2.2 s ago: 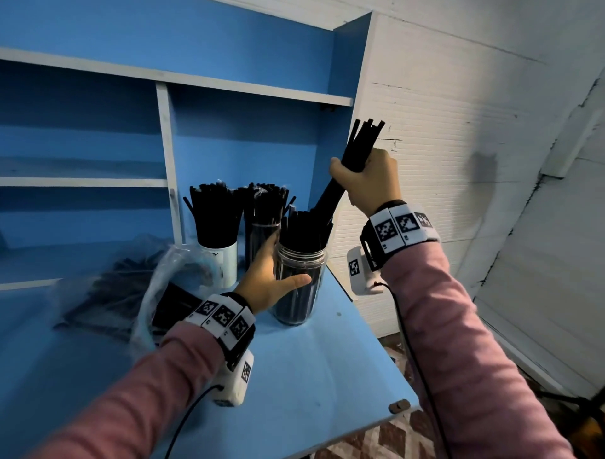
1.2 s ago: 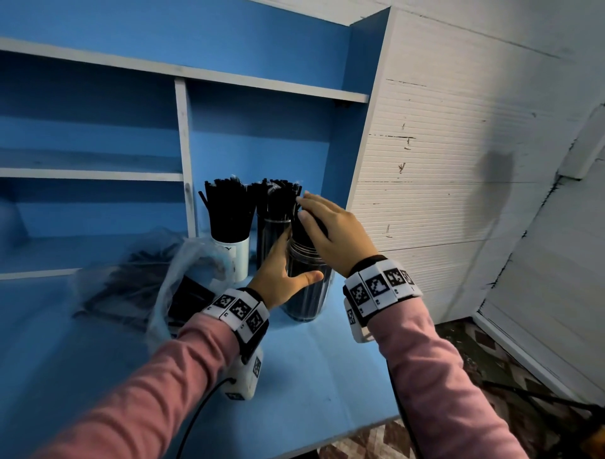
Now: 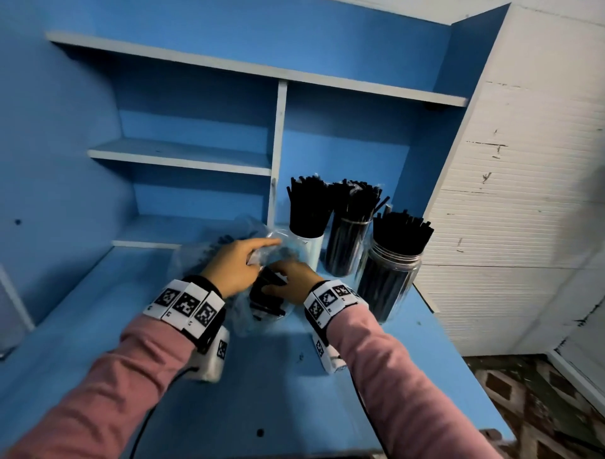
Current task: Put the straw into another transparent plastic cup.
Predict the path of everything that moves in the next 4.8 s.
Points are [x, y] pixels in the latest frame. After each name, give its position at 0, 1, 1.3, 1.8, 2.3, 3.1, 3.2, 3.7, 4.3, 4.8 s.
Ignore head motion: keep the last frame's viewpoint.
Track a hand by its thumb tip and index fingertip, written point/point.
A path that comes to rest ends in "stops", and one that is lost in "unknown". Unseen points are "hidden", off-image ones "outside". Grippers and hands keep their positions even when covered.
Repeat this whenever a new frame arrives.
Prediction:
bunch of black straws: hidden [268, 281] [277, 269] [322, 261] [334, 244] [330, 276] [329, 284] [340, 261] [431, 188] [430, 201]
clear plastic bag: [244, 270] [240, 272] [235, 272] [231, 263] stops
left hand: [253, 267]/[280, 241] [255, 264]/[275, 233] [247, 263]/[274, 234] [310, 285]/[317, 248] [355, 244]/[348, 260] [345, 284]/[337, 299] [347, 297]/[340, 315] [360, 285]/[350, 291] [405, 283]/[371, 228] [406, 280]/[378, 229]
right hand: [265, 288]/[269, 271] [269, 283]/[255, 271] [284, 273]/[270, 261] [333, 266]/[311, 258] [341, 196]/[341, 164] [327, 237]/[330, 229] [324, 248]/[326, 244] [320, 255]/[341, 217] [423, 157]/[422, 178] [420, 182]/[425, 199]

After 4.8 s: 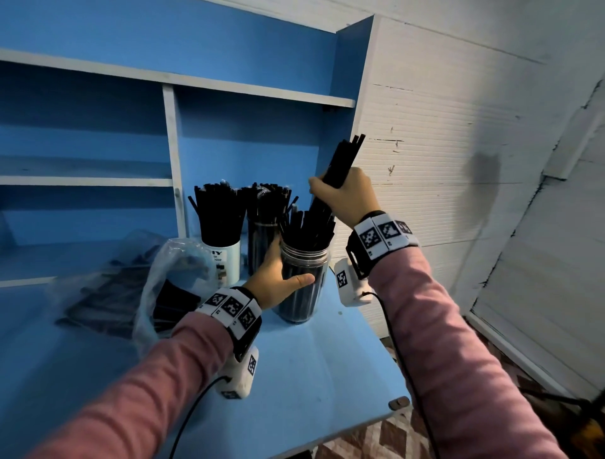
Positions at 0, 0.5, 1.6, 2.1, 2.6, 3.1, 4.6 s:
bunch of black straws: [326, 197] [310, 209] hidden hidden hidden hidden hidden
bunch of black straws: hidden hidden hidden hidden hidden [167, 311] [219, 276]
clear plastic bag: [137, 291] [137, 291] [137, 291] [137, 291] [151, 294] [140, 296] [138, 295]
left hand: [315, 275]/[289, 229] [313, 274]/[288, 228] [313, 274]/[288, 231] [260, 256]/[258, 223] [153, 284]/[182, 254] [150, 285]/[177, 251] [225, 301]/[228, 253]
right hand: [314, 180]/[323, 195] [281, 194]/[313, 212] [286, 216]/[282, 211] [276, 213]/[279, 190] [183, 291]/[188, 276] [162, 332]/[169, 294] [242, 274]/[215, 270]

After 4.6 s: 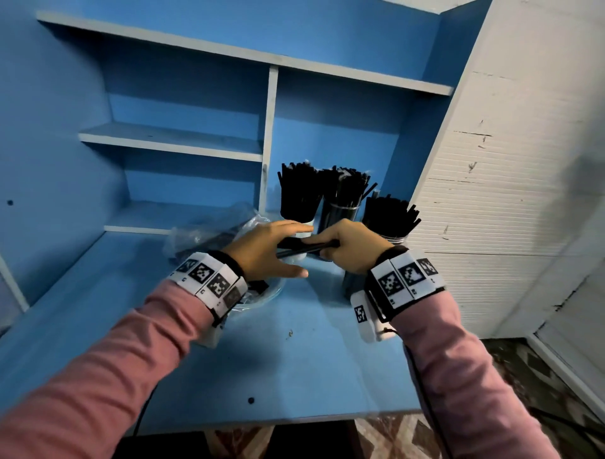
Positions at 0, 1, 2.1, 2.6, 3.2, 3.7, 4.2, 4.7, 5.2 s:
bunch of black straws: [302, 247] [325, 266] [383, 203] [430, 183] [416, 177] [406, 185] [389, 198] [384, 213] hidden
left hand: [306, 271]/[312, 228] [344, 281]/[342, 286] [381, 264]/[357, 223] [390, 263]/[369, 221] [389, 264]/[371, 219] [386, 263]/[370, 219] [387, 264]/[367, 219] [386, 262]/[368, 218] [387, 264]/[372, 222]
right hand: [324, 248]/[299, 241] [323, 221]/[323, 222] [381, 173]/[404, 199] [440, 147]/[458, 171] [417, 147]/[441, 165] [406, 157]/[429, 174] [381, 177]/[403, 189] [381, 178]/[419, 153] [372, 204]/[373, 184]

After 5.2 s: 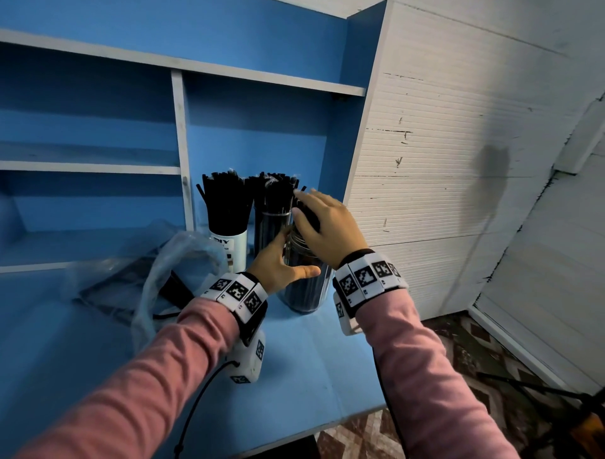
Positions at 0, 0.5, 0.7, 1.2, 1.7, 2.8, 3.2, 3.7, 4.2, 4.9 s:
bunch of black straws: hidden hidden hidden hidden hidden [172, 296] [172, 293] [184, 276] [224, 254] [248, 267]
clear plastic bag: [149, 281] [149, 281] [149, 281] [131, 287] [117, 281] [135, 289] [139, 287] [138, 288] [142, 280] [142, 280]
left hand: [320, 268]/[303, 227] [315, 276]/[298, 226] [270, 251]/[273, 227] [165, 276]/[188, 252] [150, 267]/[175, 238] [147, 270]/[174, 242] [148, 269]/[172, 241] [149, 269]/[174, 242] [226, 281]/[233, 239] [266, 257]/[265, 275]
right hand: [295, 209]/[295, 189] [286, 219]/[289, 193] [282, 205]/[286, 181] [194, 287]/[197, 263] [163, 309]/[188, 287] [177, 303]/[186, 300] [185, 299]/[189, 286] [196, 279]/[198, 278] [242, 256]/[239, 258] [236, 217]/[229, 206]

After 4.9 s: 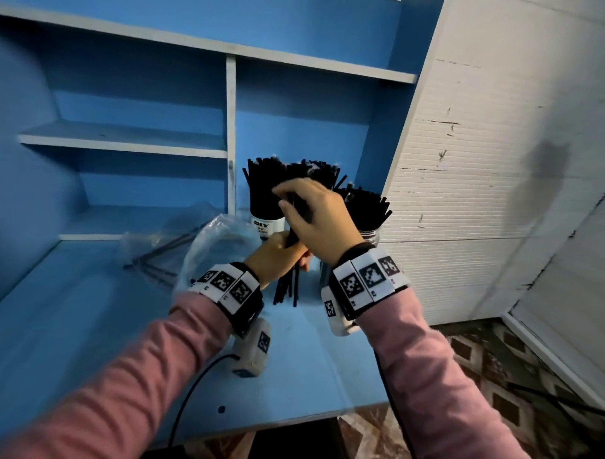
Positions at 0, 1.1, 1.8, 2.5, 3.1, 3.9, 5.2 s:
bunch of black straws: [291, 250] [330, 206] [404, 152] [371, 189] hidden hidden hidden
left hand: [306, 242]/[306, 259] [345, 246]/[330, 248] [367, 255]/[348, 207] [367, 254]/[350, 208] [366, 253]/[349, 205] [367, 254]/[348, 206] [204, 267]/[224, 244]
right hand: [284, 201]/[277, 190] [308, 197]/[330, 209] [396, 127]/[410, 153] [349, 181]/[365, 175] [361, 179]/[359, 163] [359, 187]/[358, 185] [239, 257]/[233, 256]

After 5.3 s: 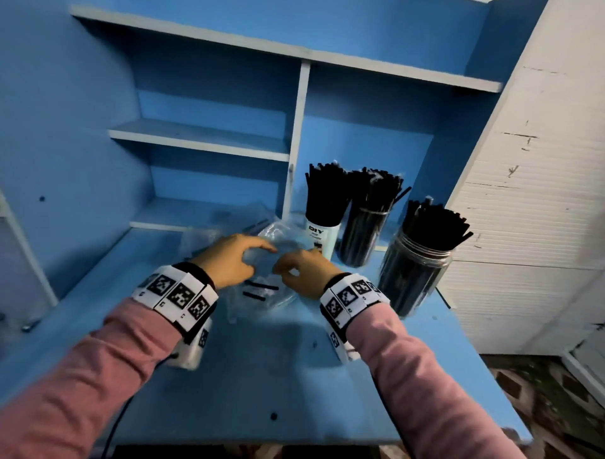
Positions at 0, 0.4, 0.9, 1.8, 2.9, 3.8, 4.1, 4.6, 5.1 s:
few black straws: [255, 288] [255, 288] [204, 254] [233, 248] [224, 243] [229, 237] [232, 240] [225, 234] [230, 232]
clear plastic bag: [251, 262] [233, 248] [230, 234] [249, 242] [250, 241] [245, 235] stops
left hand: [247, 268]/[277, 250] [209, 239]/[237, 229] [216, 221]/[220, 210] [222, 232]/[229, 221] [232, 240]/[245, 214] [223, 238]/[243, 213] [215, 239]/[243, 214] [211, 234]/[239, 212] [241, 268]/[237, 209]
right hand: [286, 274]/[273, 272] [264, 280]/[256, 233] [266, 246]/[267, 224] [281, 243]/[268, 214] [255, 249]/[247, 250] [258, 255]/[247, 238] [251, 256]/[247, 238] [236, 255]/[239, 238] [250, 248]/[242, 241]

